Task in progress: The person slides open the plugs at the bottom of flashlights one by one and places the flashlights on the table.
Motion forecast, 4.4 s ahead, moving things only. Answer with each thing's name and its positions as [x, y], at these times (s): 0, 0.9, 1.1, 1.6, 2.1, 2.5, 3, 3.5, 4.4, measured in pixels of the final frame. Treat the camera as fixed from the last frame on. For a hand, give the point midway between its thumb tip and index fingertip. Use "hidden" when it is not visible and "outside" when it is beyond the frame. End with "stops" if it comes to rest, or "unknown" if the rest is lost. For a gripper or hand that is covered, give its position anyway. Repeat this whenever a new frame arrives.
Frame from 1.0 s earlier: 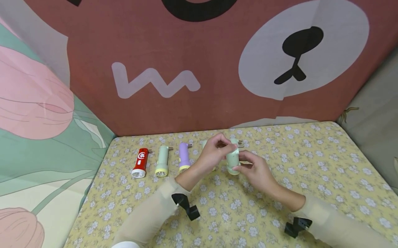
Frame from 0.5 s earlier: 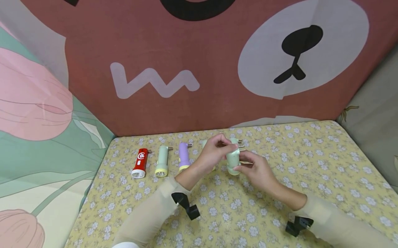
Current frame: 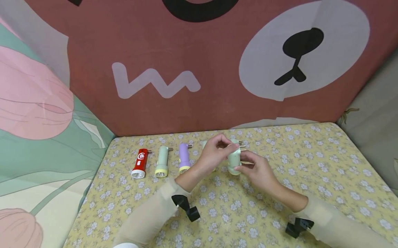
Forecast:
mint green flashlight with yellow rim: [234, 160] [234, 157] [234, 156] [234, 156] [233, 153] [233, 149] [234, 147] [236, 146] [239, 146]
left hand: [237, 147] [237, 146] [236, 145] [236, 144] [232, 136] [230, 132] [230, 133] [231, 136] [235, 137]
right hand: [236, 161] [236, 159] [236, 159] [235, 159] [239, 154] [238, 158] [239, 157] [241, 155] [245, 155]

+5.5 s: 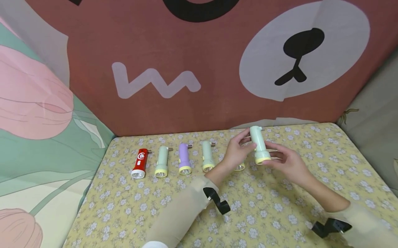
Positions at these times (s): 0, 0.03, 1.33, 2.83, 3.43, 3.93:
mint green flashlight with yellow rim: [259, 145] [259, 145] [268, 149] [268, 152] stops
left hand: [255, 136] [256, 136] [263, 143] [265, 145] [264, 145] [265, 140]
right hand: [265, 152] [265, 152] [273, 153] [273, 155] [273, 155] [280, 149]

